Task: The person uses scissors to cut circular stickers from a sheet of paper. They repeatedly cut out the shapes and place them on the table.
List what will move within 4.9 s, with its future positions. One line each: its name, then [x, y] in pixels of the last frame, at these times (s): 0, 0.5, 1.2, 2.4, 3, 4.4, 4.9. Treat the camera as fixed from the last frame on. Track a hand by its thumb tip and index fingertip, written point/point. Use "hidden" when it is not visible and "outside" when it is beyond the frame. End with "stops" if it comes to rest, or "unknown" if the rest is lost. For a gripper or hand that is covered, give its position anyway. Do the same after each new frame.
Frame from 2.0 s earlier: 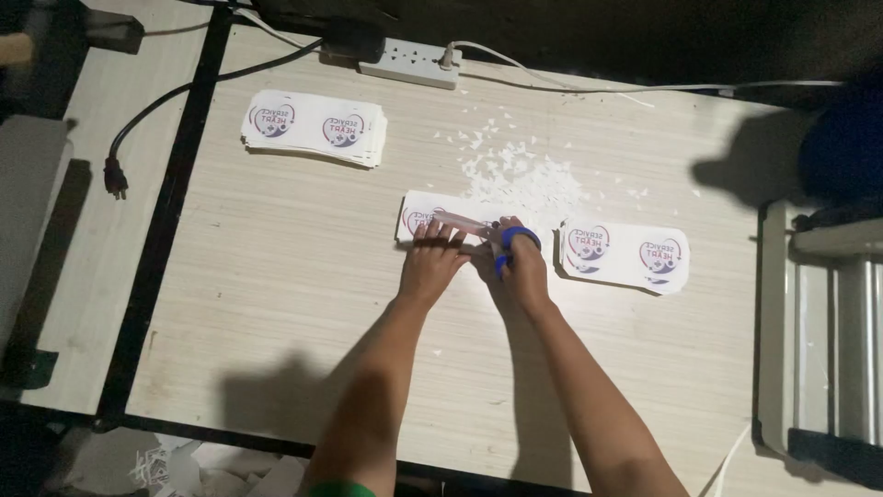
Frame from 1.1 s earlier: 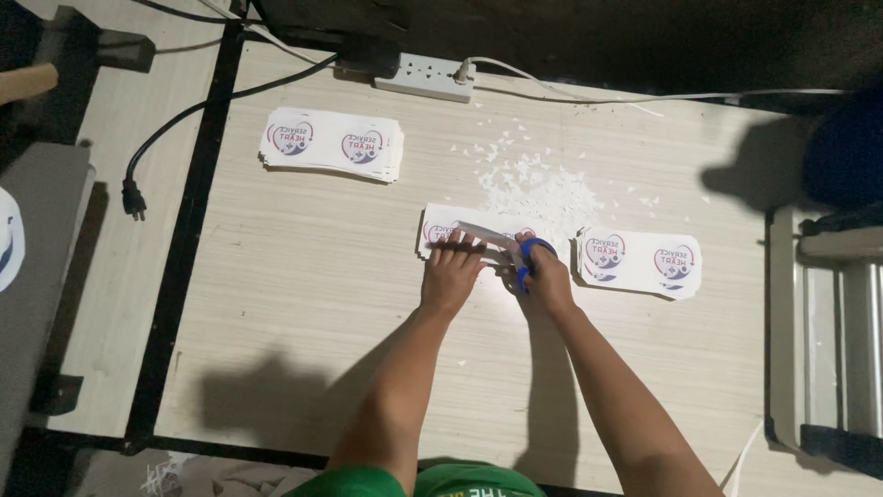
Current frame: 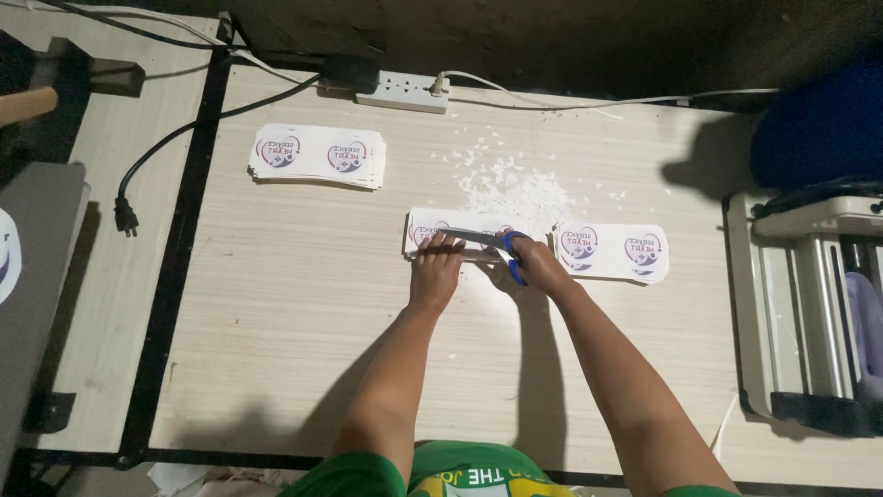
blue-handled scissors: [498, 242] [508, 238] [533, 271] [552, 254] [582, 217] [553, 263] [552, 247]
white sheet with two heart logos: [466, 233] [468, 236] [450, 212] [486, 246] [511, 239] [475, 236] [497, 264]
left hand: [462, 260]/[462, 244] [480, 270]/[465, 267] [444, 223]/[450, 214] [477, 246]/[475, 216] [447, 231]/[476, 230] [463, 239]/[461, 228] [483, 262]/[481, 258]
right hand: [512, 260]/[502, 240] [522, 258]/[515, 234] [545, 296]/[516, 299] [562, 277]/[545, 286] [551, 233]/[559, 238] [562, 295]/[548, 297] [562, 280]/[552, 281]

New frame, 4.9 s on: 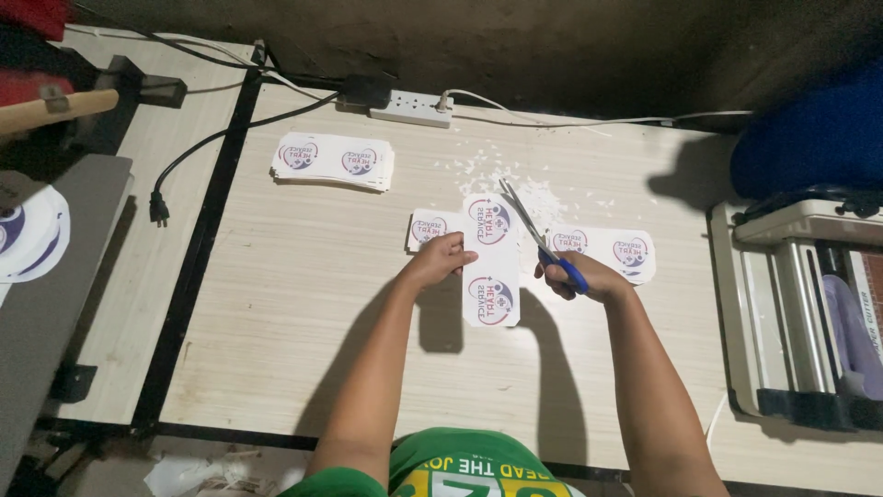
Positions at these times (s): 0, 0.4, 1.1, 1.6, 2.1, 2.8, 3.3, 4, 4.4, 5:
blue-handled scissors: [539, 242] [547, 244] [647, 241] [657, 235] [659, 229] [498, 242] [507, 236] [513, 237] [510, 236] [544, 225]
white sheet with two heart logos: [490, 260] [481, 263] [576, 252] [609, 248] [601, 249] stops
white sheet with two heart logos: [451, 232] [451, 232] [451, 232] [451, 232] [451, 232] [451, 232] [451, 232] [451, 232] [451, 232] [471, 211]
left hand: [477, 255]/[476, 254] [472, 256]/[464, 262] [531, 245]/[529, 235] [571, 263]/[568, 235] [530, 257]/[528, 228] [451, 262]/[450, 251] [452, 247]/[449, 248] [455, 247]/[452, 241] [426, 239]/[408, 225] [440, 213]/[442, 204]
right hand: [547, 269]/[541, 277] [534, 270]/[543, 267] [618, 246]/[626, 252] [650, 257]/[659, 252] [651, 249]/[660, 245] [498, 259]/[510, 254] [501, 253]/[507, 253] [520, 258]/[510, 247] [517, 262]/[508, 243] [519, 238]/[525, 231]

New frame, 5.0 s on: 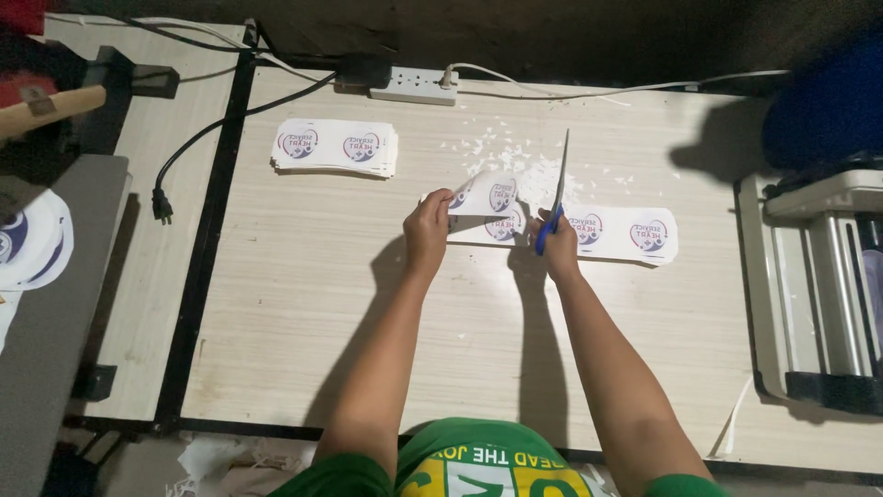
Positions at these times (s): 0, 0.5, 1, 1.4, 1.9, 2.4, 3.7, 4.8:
blue-handled scissors: [557, 206] [571, 199] [557, 243] [554, 238] [553, 238] [552, 227] stops
white sheet with two heart logos: [479, 196] [491, 182] [463, 189] [464, 191] [474, 220] [484, 230] [470, 197] [487, 226]
left hand: [446, 200]/[448, 191] [468, 196]/[469, 191] [452, 201]/[458, 196] [454, 201]/[458, 195] [464, 213]/[460, 199] [476, 220]/[470, 204] [462, 206]/[464, 207] [479, 220]/[474, 206]
right hand: [532, 221]/[537, 213] [541, 206]/[551, 205] [571, 266]/[544, 272] [568, 263]/[547, 270] [566, 265]/[546, 271] [546, 250]/[544, 257] [557, 262]/[544, 267] [561, 255]/[545, 259]

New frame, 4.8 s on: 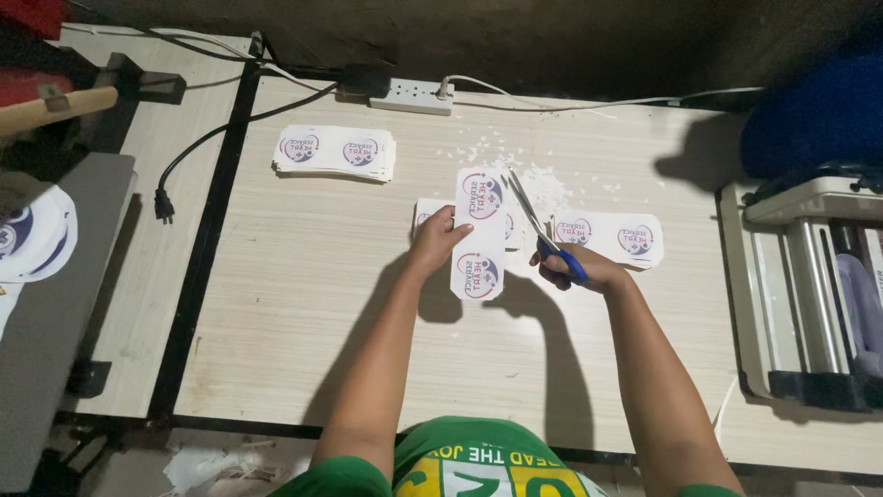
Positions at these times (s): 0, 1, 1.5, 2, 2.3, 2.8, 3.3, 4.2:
blue-handled scissors: [539, 236] [552, 220] [635, 231] [688, 221] [677, 223] [672, 224] [654, 208] [553, 204]
white sheet with two heart logos: [479, 235] [486, 256] [547, 256] [619, 229] stops
left hand: [471, 227]/[466, 214] [482, 241]/[479, 227] [513, 267]/[512, 244] [579, 225]/[587, 219] [572, 225]/[582, 217] [569, 227]/[577, 219] [493, 236]/[483, 209] [471, 239]/[464, 223]
right hand: [549, 259]/[534, 265] [531, 238]/[532, 235] [603, 242]/[611, 243] [678, 240]/[685, 235] [664, 244]/[675, 237] [661, 247]/[673, 239] [643, 220]/[646, 214] [528, 217]/[532, 219]

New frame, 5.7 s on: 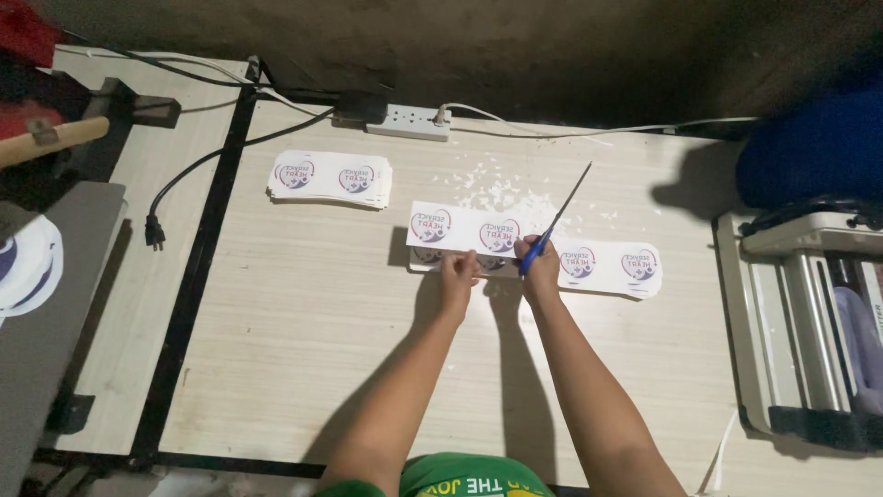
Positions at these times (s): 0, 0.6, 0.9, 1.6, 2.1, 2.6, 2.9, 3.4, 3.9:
blue-handled scissors: [549, 231] [537, 267] [536, 269] [541, 241] [551, 203] [536, 239] stops
white sheet with two heart logos: [465, 229] [451, 221] [449, 221] [469, 242] [480, 225] [444, 200] [442, 199] [444, 202] [459, 240]
left hand: [474, 253]/[471, 260] [449, 229]/[458, 230] [448, 230]/[453, 227] [458, 234]/[460, 225] [431, 213]/[456, 208] [441, 213]/[445, 207] [438, 213]/[443, 209] [441, 215]/[445, 213] [449, 232]/[449, 220]
right hand: [517, 242]/[526, 239] [552, 291]/[530, 297] [534, 288]/[534, 299] [555, 256]/[539, 271] [526, 217]/[531, 218] [545, 253]/[522, 263] [546, 265]/[529, 275] stops

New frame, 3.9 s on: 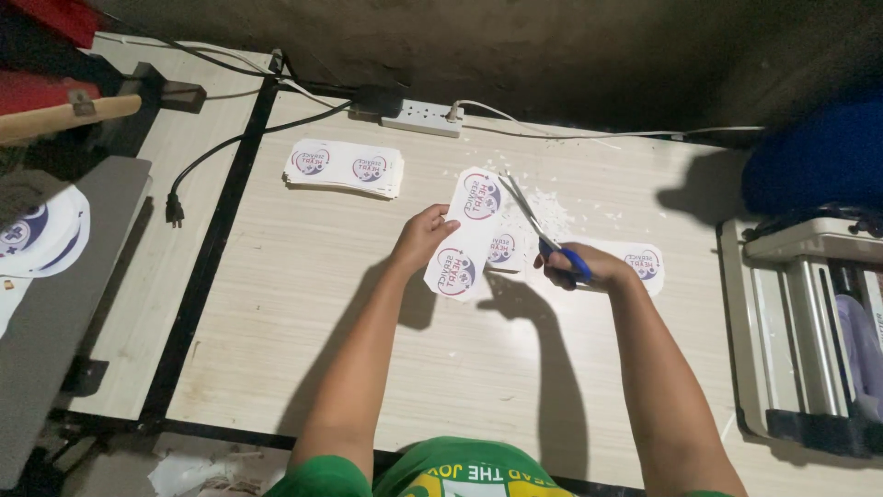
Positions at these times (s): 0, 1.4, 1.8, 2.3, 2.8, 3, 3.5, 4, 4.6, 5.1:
blue-handled scissors: [542, 236] [674, 258] [636, 240] [474, 245] [472, 243] [474, 240] [529, 240] [517, 233] [518, 226] [508, 169]
white sheet with two heart logos: [466, 233] [614, 266] stops
white sheet with two heart logos: [494, 246] [494, 246] [494, 246] [494, 246] [494, 246] [465, 239] [437, 198] [418, 191] [420, 192] [459, 247]
left hand: [458, 225]/[458, 213] [569, 262]/[577, 260] [525, 250]/[526, 238] [417, 251]/[415, 250] [421, 249]/[417, 242] [433, 246]/[419, 237] [387, 211]/[391, 204] [369, 200]/[376, 194] [372, 200]/[377, 192] [451, 207]/[445, 173]
right hand: [552, 257]/[538, 268] [658, 272]/[674, 274] [622, 259]/[635, 258] [483, 267]/[487, 256] [466, 263]/[487, 257] [466, 262]/[489, 256] [516, 261]/[521, 259] [526, 246]/[514, 262] [517, 243]/[518, 256] [487, 197]/[491, 194]

